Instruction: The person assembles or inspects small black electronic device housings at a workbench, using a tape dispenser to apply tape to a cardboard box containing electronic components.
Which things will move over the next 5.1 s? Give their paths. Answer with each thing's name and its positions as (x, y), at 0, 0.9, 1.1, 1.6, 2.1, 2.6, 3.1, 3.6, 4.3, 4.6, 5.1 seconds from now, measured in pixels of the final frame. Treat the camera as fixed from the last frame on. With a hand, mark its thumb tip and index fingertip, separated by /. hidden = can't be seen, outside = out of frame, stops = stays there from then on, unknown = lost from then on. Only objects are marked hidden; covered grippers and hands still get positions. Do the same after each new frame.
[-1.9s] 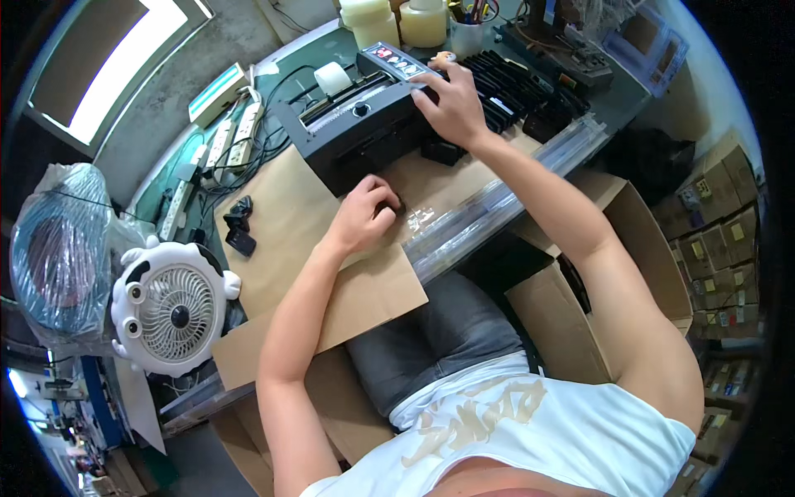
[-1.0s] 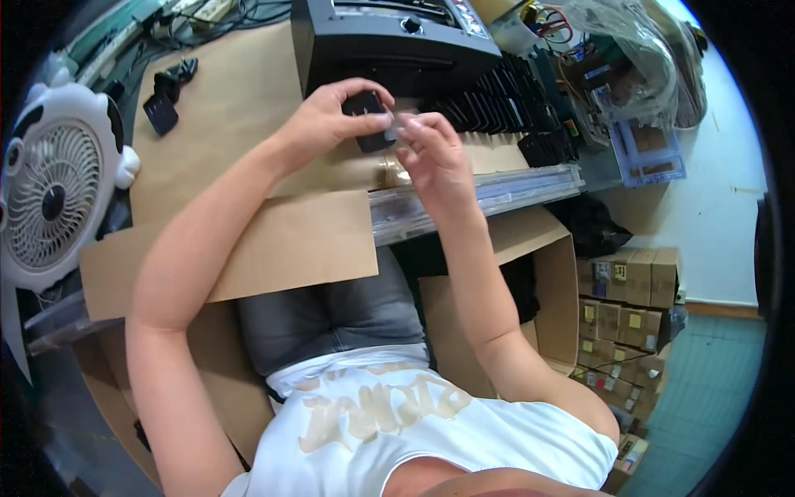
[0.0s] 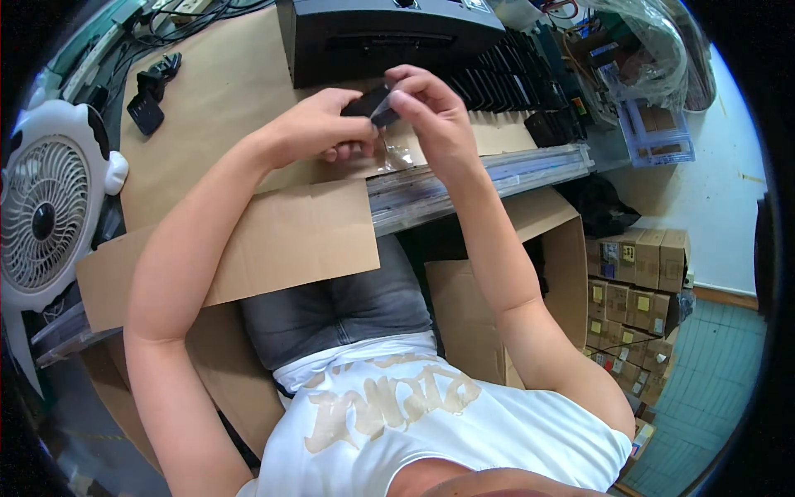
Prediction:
black power adapter: (370, 107) (364, 109) (366, 108) (373, 107) (377, 108) (503, 104) (539, 132) (532, 126) hidden hidden hidden
black power adapter: (145, 113) (145, 113) (145, 113) (145, 113) (145, 113) (145, 113) (145, 113) (216, 109) (373, 129) (390, 133) (391, 110)
left hand: (373, 127)/(374, 132) (362, 94)/(378, 112) (361, 100)/(380, 107) (364, 101)/(378, 113) (364, 98)/(380, 110) (380, 91)/(386, 128) (376, 117)/(364, 126) (162, 89)/(144, 98) (350, 144)/(376, 111) (383, 137)/(388, 111) (394, 123)/(391, 121)
right hand: (388, 105)/(387, 105) (388, 99)/(391, 106) (387, 99)/(391, 107) (385, 96)/(389, 86) (409, 92)/(407, 78) (507, 112)/(508, 107) (542, 128)/(551, 131) (541, 120)/(546, 121) (465, 17)/(473, 5) (481, 20)/(485, 16) (433, 43)/(425, 51)

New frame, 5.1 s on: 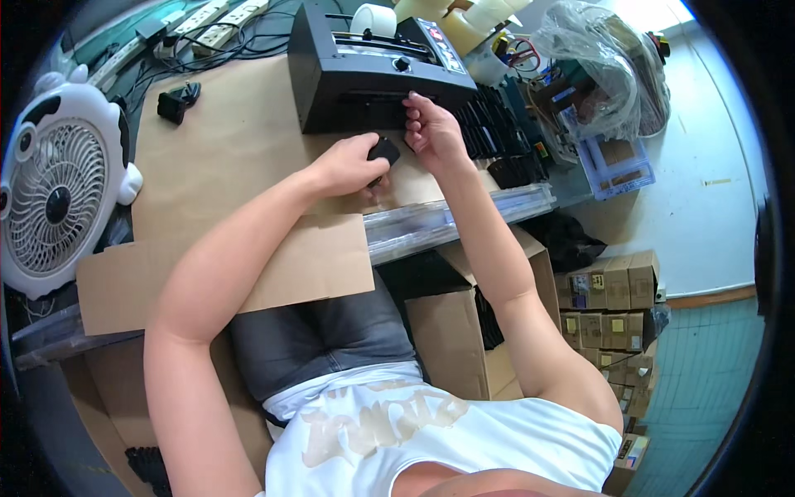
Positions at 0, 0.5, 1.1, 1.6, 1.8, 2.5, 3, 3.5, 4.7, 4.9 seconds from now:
black power adapter: (381, 157) (385, 171) (383, 167) (385, 163) (387, 166) (407, 169) (492, 166) (497, 171) hidden hidden
black power adapter: (170, 108) (170, 108) (170, 108) (170, 108) (170, 108) (170, 108) (170, 108) hidden (378, 151) (377, 151)
left hand: (382, 169)/(378, 168) (385, 147)/(394, 172) (384, 153)/(395, 167) (381, 159)/(396, 164) (384, 154)/(396, 164) (397, 133)/(410, 171) (390, 148)/(390, 176) (213, 81)/(202, 75) (375, 134)/(380, 139) (371, 135)/(377, 144)
right hand: (415, 100)/(409, 107) (408, 154)/(409, 163) (393, 160)/(397, 169) (391, 158)/(396, 149) (386, 160)/(389, 150) (424, 174)/(423, 161) (498, 177)/(501, 169) (500, 176)/(504, 175) (446, 108)/(447, 103) (418, 109)/(414, 115)

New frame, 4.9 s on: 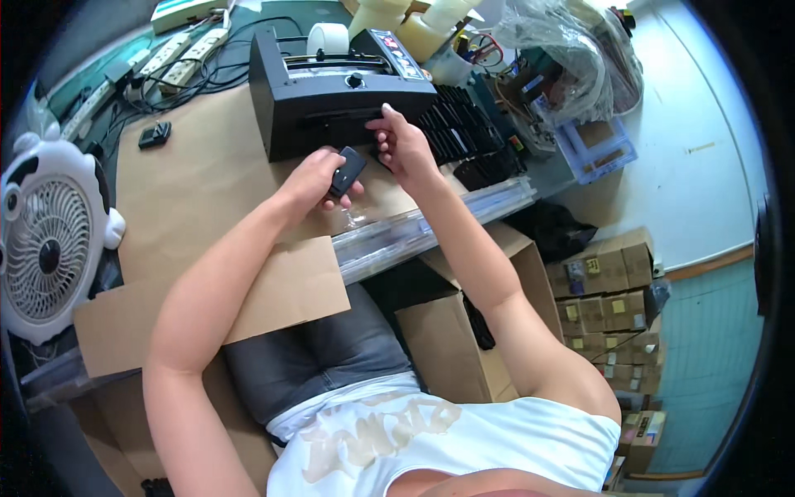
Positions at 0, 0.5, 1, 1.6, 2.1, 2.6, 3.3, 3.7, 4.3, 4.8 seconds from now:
black power adapter: (345, 171) (351, 176) (352, 180) (352, 182) (353, 180) (359, 183) (458, 176) (463, 178) (462, 174) hidden
black power adapter: (154, 135) (154, 135) (154, 135) (154, 135) (154, 135) (154, 135) (154, 135) (154, 135) (225, 145) (339, 171)
piece of clear tape: hidden (383, 161) (365, 163) (362, 169) (360, 169) (362, 177) hidden hidden hidden hidden
left hand: (340, 155)/(347, 164) (348, 149)/(362, 174) (354, 146)/(368, 177) (357, 157)/(369, 178) (351, 172)/(364, 178) (356, 154)/(365, 186) (358, 171)/(365, 196) (341, 179)/(341, 179) (145, 155)/(154, 134) (346, 172)/(342, 139)
right hand: (385, 124)/(381, 130) (397, 152)/(397, 156) (381, 158)/(378, 163) (375, 160)/(375, 165) (380, 153)/(379, 158) (370, 169)/(371, 161) (461, 181)/(463, 177) (466, 179)/(475, 179) (463, 178)/(467, 178) (409, 85)/(414, 74)

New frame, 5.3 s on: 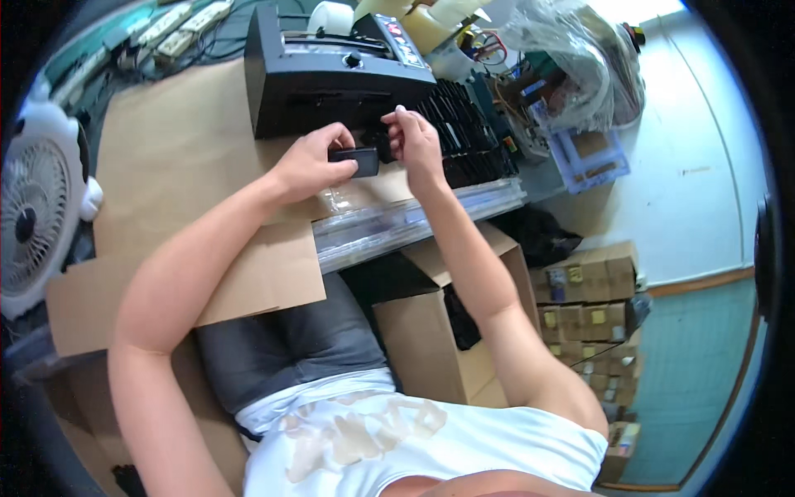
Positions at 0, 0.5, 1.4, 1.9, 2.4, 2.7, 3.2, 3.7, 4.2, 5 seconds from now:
black power adapter: (354, 162) (343, 159) (339, 163) (337, 164) (339, 165) (344, 163) (339, 170) (339, 170) (439, 167) (444, 172)
piece of clear tape: hidden hidden (354, 145) (348, 150) (349, 150) (353, 152) (347, 163) (346, 165) hidden hidden
left hand: (344, 164)/(345, 145) (349, 155)/(351, 159) (347, 133)/(359, 160) (348, 137)/(361, 160) (344, 153)/(357, 159) (345, 157)/(359, 161) (345, 131)/(354, 167) (340, 122)/(355, 161) (347, 143)/(355, 174) (347, 178)/(349, 192)
right hand: (400, 107)/(390, 113) (380, 98)/(373, 109) (370, 145)/(365, 150) (366, 146)/(364, 151) (360, 146)/(362, 153) (368, 141)/(368, 150) (352, 150)/(353, 151) (363, 164)/(363, 151) (448, 175)/(449, 170) (448, 173)/(458, 176)

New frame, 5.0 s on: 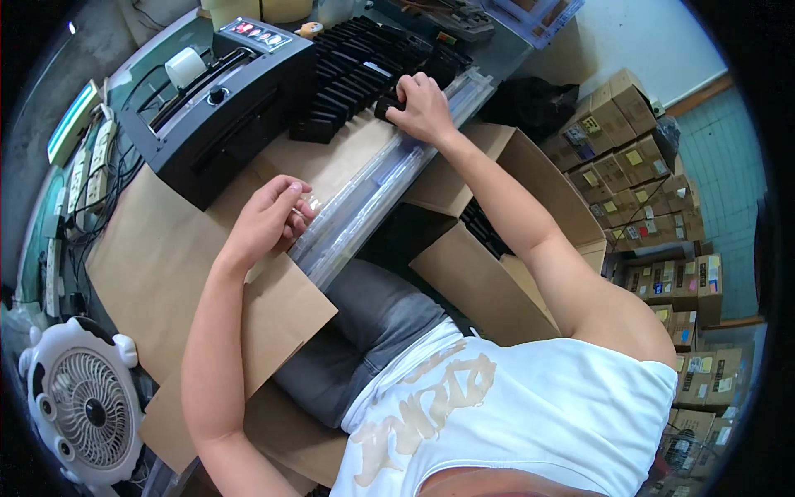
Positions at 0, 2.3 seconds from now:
left hand: (294, 187)/(307, 195) (338, 484)/(312, 479)

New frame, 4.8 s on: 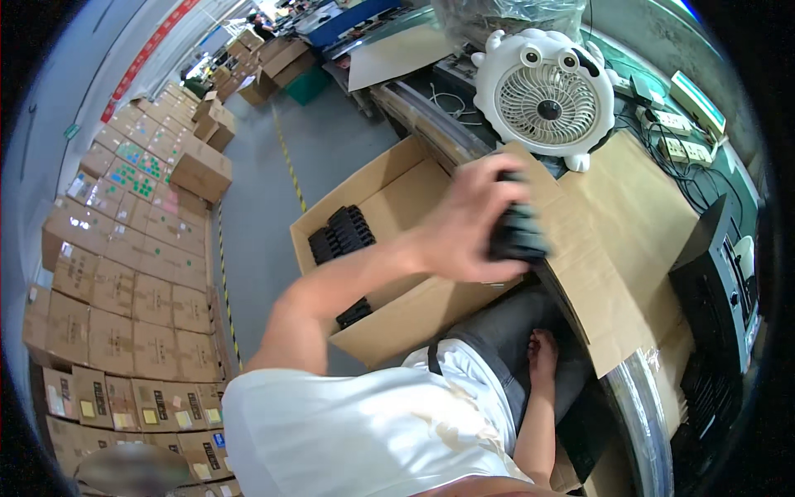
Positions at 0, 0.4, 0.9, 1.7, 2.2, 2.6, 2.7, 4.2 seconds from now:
bunch of black power adapters: (515, 221) (645, 201) (623, 198) stops
bunch of black power adapters: (352, 230) (352, 230) (352, 230) (355, 237) (353, 238) (353, 241) (354, 241) (423, 211)
left hand: (515, 266)/(527, 202) (646, 230)/(657, 194) (484, 179)/(493, 167) (375, 271)/(376, 232) (367, 270)/(367, 233) (363, 280)/(369, 244) (363, 276)/(369, 241) (390, 227)/(438, 190)

